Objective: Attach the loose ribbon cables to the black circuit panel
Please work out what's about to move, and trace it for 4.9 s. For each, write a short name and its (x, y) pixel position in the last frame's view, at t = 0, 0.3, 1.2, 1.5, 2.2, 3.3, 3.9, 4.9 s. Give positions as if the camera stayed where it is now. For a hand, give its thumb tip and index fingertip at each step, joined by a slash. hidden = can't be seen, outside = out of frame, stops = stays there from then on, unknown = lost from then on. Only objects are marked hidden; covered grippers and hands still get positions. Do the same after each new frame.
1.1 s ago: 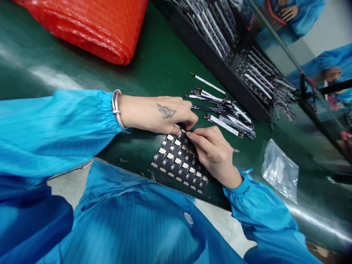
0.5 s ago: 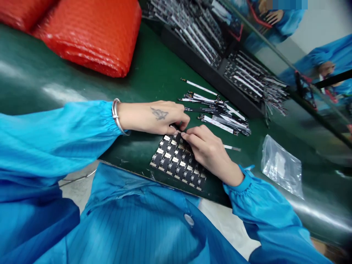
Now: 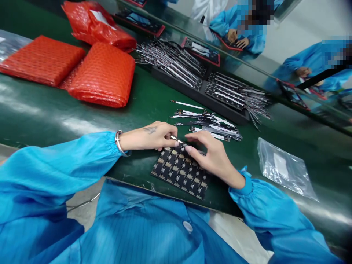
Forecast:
white ribbon cable with black ends: (186, 146) (223, 169) (217, 166) (222, 170) (218, 154) (223, 155) stops
white ribbon cable with black ends: hidden hidden hidden hidden hidden (199, 113) (216, 116) (238, 114)
black circuit panel: (181, 169) (186, 170) (188, 175) (187, 173) (193, 165) stops
left hand: (180, 144)/(172, 144) (186, 143)/(181, 142) (187, 148)/(180, 147) (184, 144)/(177, 145) (173, 140)/(169, 134) (185, 117)/(182, 118) (209, 118)/(202, 117) (209, 118)/(199, 123)
right hand: (186, 146)/(185, 142) (187, 147)/(193, 152) (189, 152)/(197, 156) (187, 147)/(189, 147) (191, 144)/(187, 134) (175, 161)/(170, 154) (223, 121)/(216, 121) (238, 110)/(231, 111)

